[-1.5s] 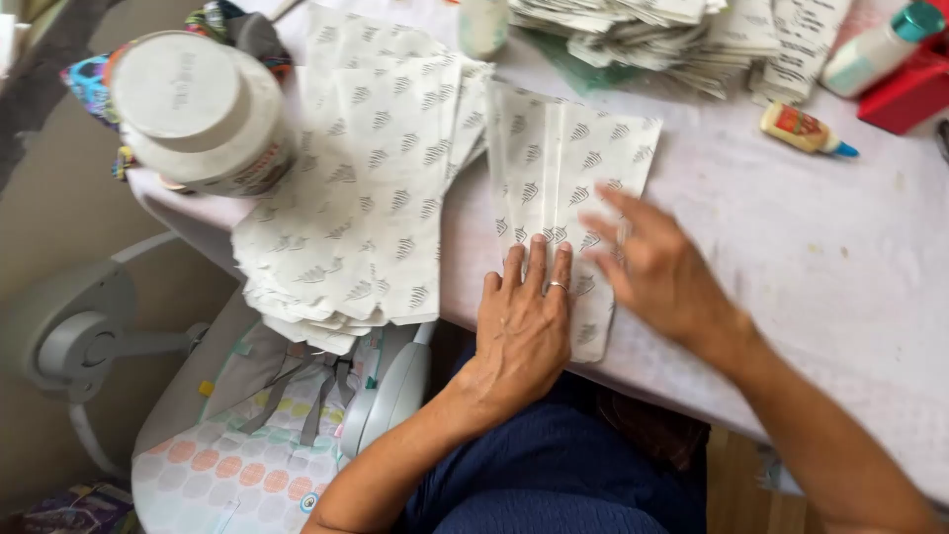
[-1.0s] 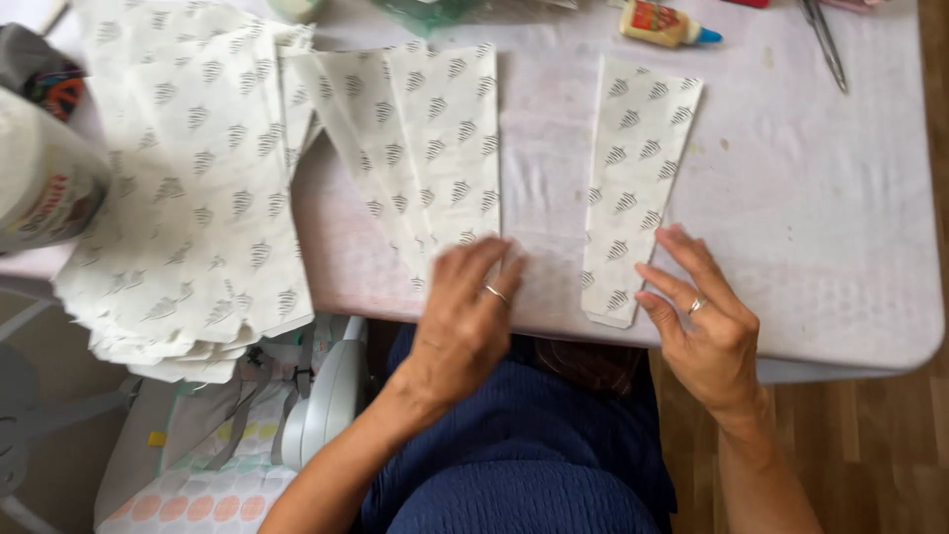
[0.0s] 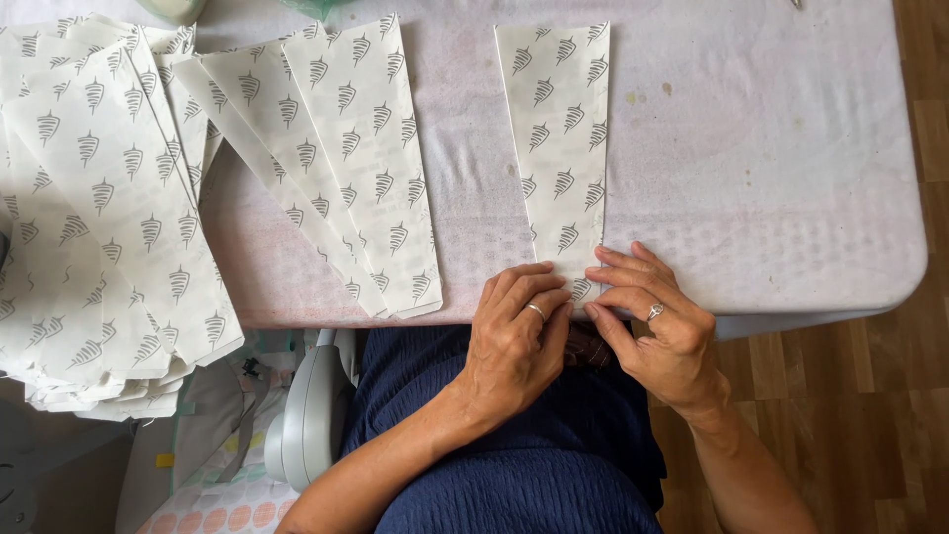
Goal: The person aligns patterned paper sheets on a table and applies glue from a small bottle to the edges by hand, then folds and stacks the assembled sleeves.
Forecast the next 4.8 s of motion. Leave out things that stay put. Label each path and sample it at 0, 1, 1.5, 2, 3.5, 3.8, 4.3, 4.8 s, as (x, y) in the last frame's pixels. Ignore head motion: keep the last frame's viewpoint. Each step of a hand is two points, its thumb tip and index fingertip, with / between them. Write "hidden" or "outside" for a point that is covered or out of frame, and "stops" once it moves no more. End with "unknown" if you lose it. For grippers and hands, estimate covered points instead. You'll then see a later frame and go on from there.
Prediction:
patterned paper sleeve: (559, 159) (626, 161) (718, 151) (718, 151) (730, 139) (804, 145) (892, 157) (889, 158)
patterned paper sleeve: (371, 163) (371, 152) (552, 152) (555, 161) (559, 153) (685, 153) (790, 149) (793, 149)
left hand: (574, 299)/(569, 295) (421, 305)/(450, 226) (567, 281)/(583, 258) (564, 318)/(560, 307) (560, 305)/(576, 251) (671, 300)/(690, 248) (774, 290)/(797, 248) (794, 297)/(805, 245)
right hand: (583, 301)/(594, 305) (656, 292)/(650, 264) (654, 300)/(657, 271) (581, 314)/(583, 300) (712, 279)/(708, 257) (795, 282)/(796, 257) (888, 282)/(881, 257) (904, 282)/(902, 255)

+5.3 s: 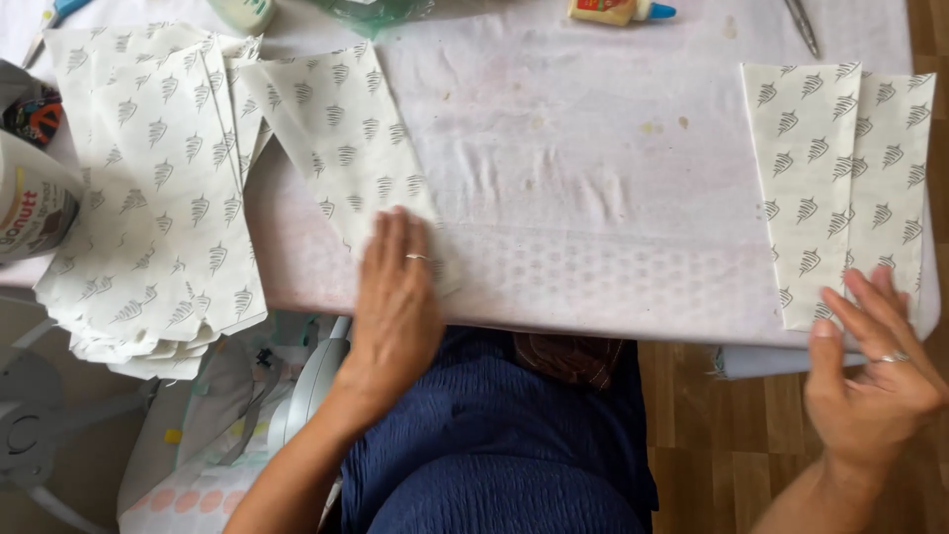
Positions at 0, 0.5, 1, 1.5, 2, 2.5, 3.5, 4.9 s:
patterned paper sleeve: (353, 163) (548, 166) (579, 177) (577, 175) (576, 176) (671, 175) (748, 188) (748, 188)
patterned paper sleeve: (301, 156) (301, 156) (301, 156) (301, 156) (301, 156) (301, 156) (353, 149) (560, 175)
left hand: (404, 295)/(418, 218) (566, 312)/(569, 293) (572, 321)/(568, 312) (576, 308)/(571, 304) (556, 312)/(570, 296) (657, 316)/(681, 278) (397, 301)/(409, 218) (566, 309)/(560, 309)
right hand: (830, 316)/(832, 292) (583, 314)/(584, 291) (583, 324)/(591, 316) (589, 310)/(601, 311) (601, 308)/(599, 306) (826, 314)/(823, 300) (806, 316)/(809, 304) (575, 309)/(589, 314)

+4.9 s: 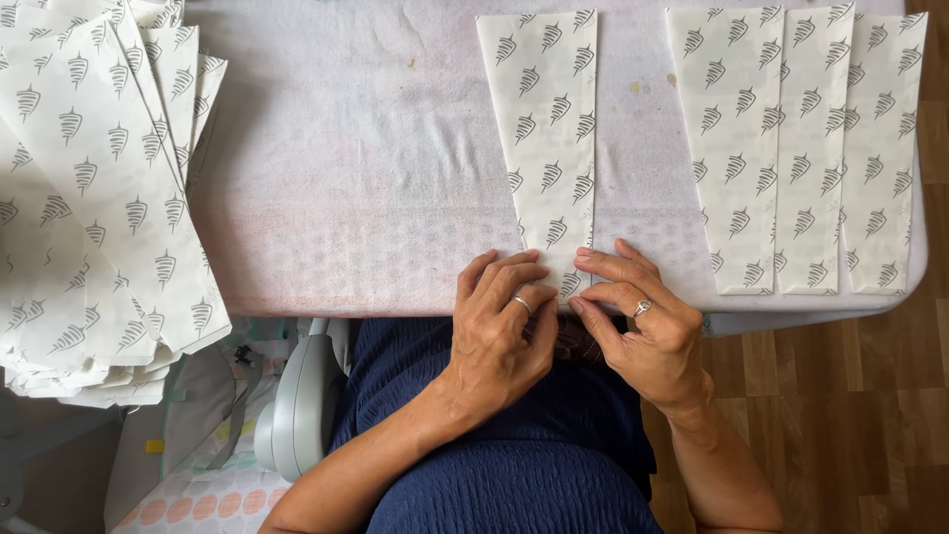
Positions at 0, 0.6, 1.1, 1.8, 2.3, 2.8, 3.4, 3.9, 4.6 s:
patterned paper sleeve: (546, 151) (569, 151) (681, 138) (679, 150) stops
patterned paper sleeve: hidden hidden hidden hidden (425, 173) (536, 165) (540, 159) (542, 156) (550, 152)
patterned paper sleeve: hidden hidden hidden hidden (355, 127) (390, 128) (397, 151) stops
patterned paper sleeve: hidden hidden hidden hidden (258, 131) (371, 241) stops
patterned paper sleeve: hidden hidden hidden hidden (232, 195) (254, 187) stops
patterned paper sleeve: hidden hidden hidden hidden (157, 127) (178, 128) stops
left hand: (559, 296)/(553, 296) (549, 297)/(570, 256) (666, 289)/(682, 252) (114, 239)/(91, 153) (421, 196)/(367, 137) (475, 183)/(394, 132) (551, 306)/(546, 300) (541, 297)/(545, 288) (530, 293)/(561, 269)
right hand: (569, 296)/(584, 300) (640, 281)/(623, 274) (746, 286)/(750, 261) (750, 285)/(757, 275) (558, 303)/(551, 278) (552, 313)/(557, 271) (565, 306)/(569, 302) (574, 293)/(577, 291) (644, 286)/(635, 266)

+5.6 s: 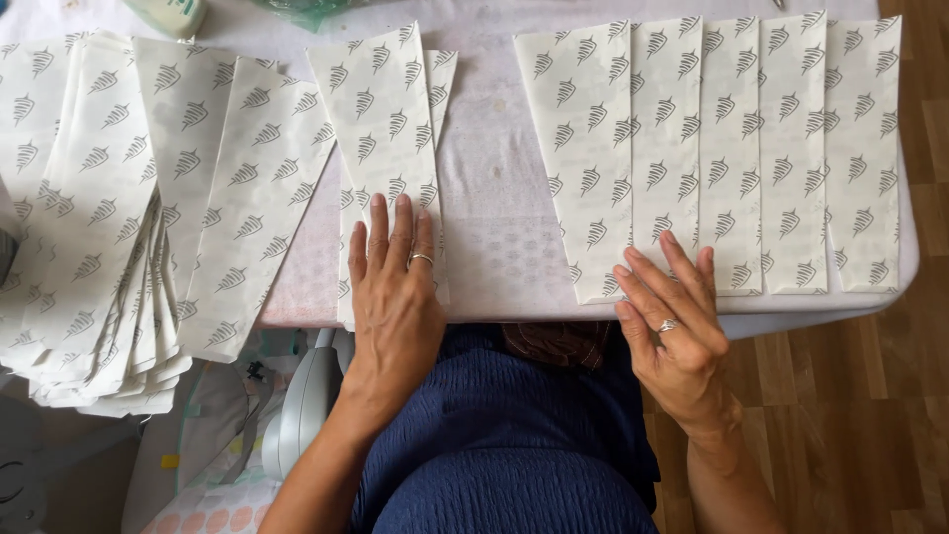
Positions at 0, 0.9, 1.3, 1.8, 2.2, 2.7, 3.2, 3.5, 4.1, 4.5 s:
patterned paper sleeve: (383, 156) (516, 154) stops
patterned paper sleeve: (351, 223) (351, 223) (351, 223) (351, 223) (351, 223) (414, 169) (406, 168) (398, 175) stops
left hand: (405, 284)/(426, 218) (543, 312)/(537, 286) (529, 318)/(526, 304) (526, 296)/(526, 292) (494, 299)/(516, 282) (468, 256)/(461, 210) (487, 256)/(469, 231) (464, 319)/(459, 310) (449, 303)/(444, 305) (462, 305)/(443, 297)
right hand: (619, 297)/(616, 269) (565, 307)/(557, 277) (543, 313)/(544, 300) (539, 297)/(548, 296) (555, 296)/(547, 291) (562, 303)/(534, 282) (566, 297)/(531, 278) (474, 317)/(468, 297) (466, 304)/(477, 304) (471, 301)/(471, 301)

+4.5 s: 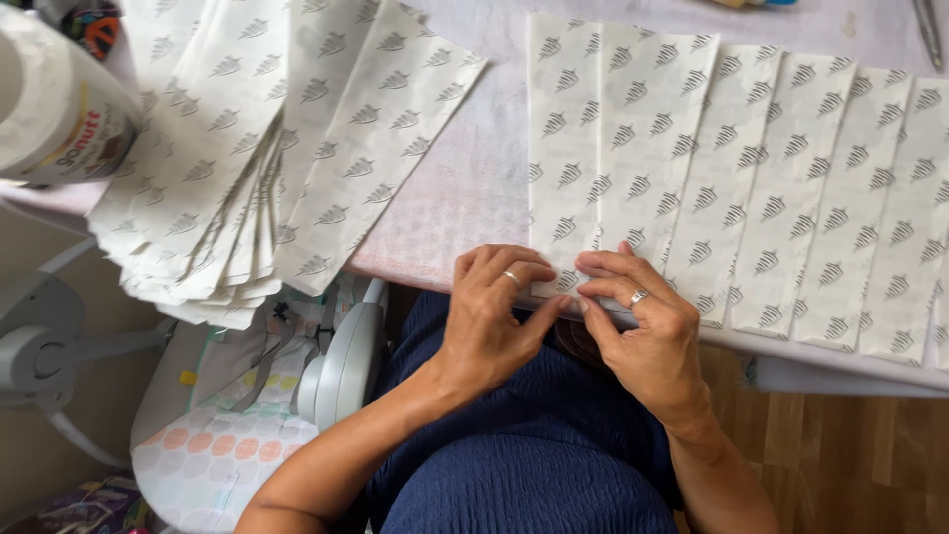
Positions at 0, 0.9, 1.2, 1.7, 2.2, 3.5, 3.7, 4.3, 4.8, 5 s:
patterned paper sleeve: (564, 153) (568, 171) stops
patterned paper sleeve: (374, 145) (509, 138) (516, 134) (508, 133) (513, 136) (528, 145) (526, 146) (517, 149) stops
patterned paper sleeve: (319, 86) (319, 86) (319, 86) (319, 86) (319, 86) (447, 127) (446, 127) (428, 137) stops
left hand: (567, 294)/(551, 281) (481, 236)/(515, 185) (522, 223)/(528, 177) (476, 292)/(477, 284) (478, 281)/(476, 281) (446, 238)/(468, 192) (445, 237)/(461, 195) (409, 276)/(409, 269) (406, 271)/(407, 271) (409, 265)/(407, 267)
right hand: (577, 292)/(579, 292) (587, 300)/(567, 277) (587, 299)/(564, 276) (502, 294)/(503, 276) (499, 284)/(508, 286) (512, 286)/(503, 273) (512, 287)/(501, 273) (429, 284)/(438, 272) (427, 277)/(435, 277) (426, 270)/(434, 279)

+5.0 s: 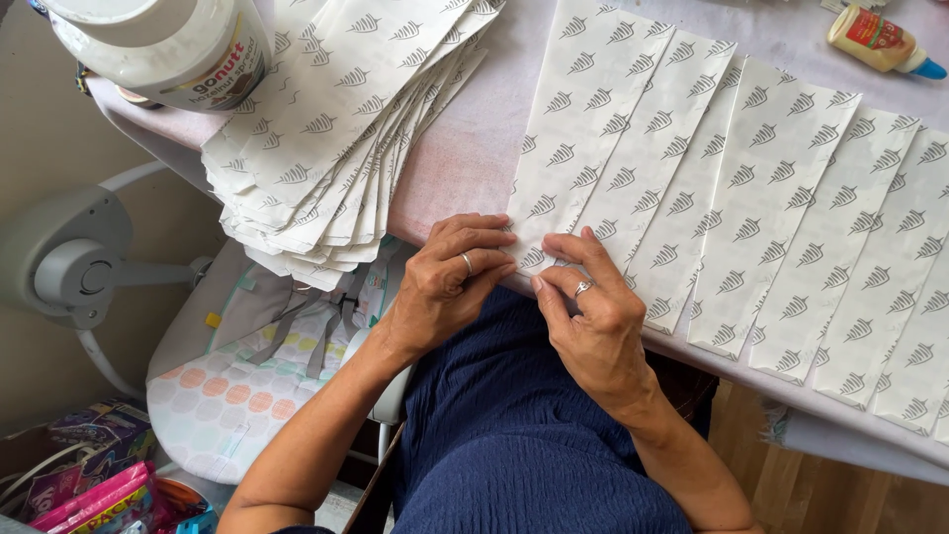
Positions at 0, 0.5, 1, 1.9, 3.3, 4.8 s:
patterned paper sleeve: hidden hidden (355, 72) (513, 109) (509, 116) (528, 111)
left hand: (517, 262)/(514, 264) (509, 252)/(512, 252) (366, 163)/(313, 126) (476, 218)/(489, 188) (449, 250)/(456, 237) (460, 227)/(464, 207)
right hand: (534, 271)/(539, 281) (537, 272)/(549, 277) (542, 276)/(547, 281) (543, 278)/(533, 252) (467, 260)/(481, 242) (490, 245)/(487, 230)

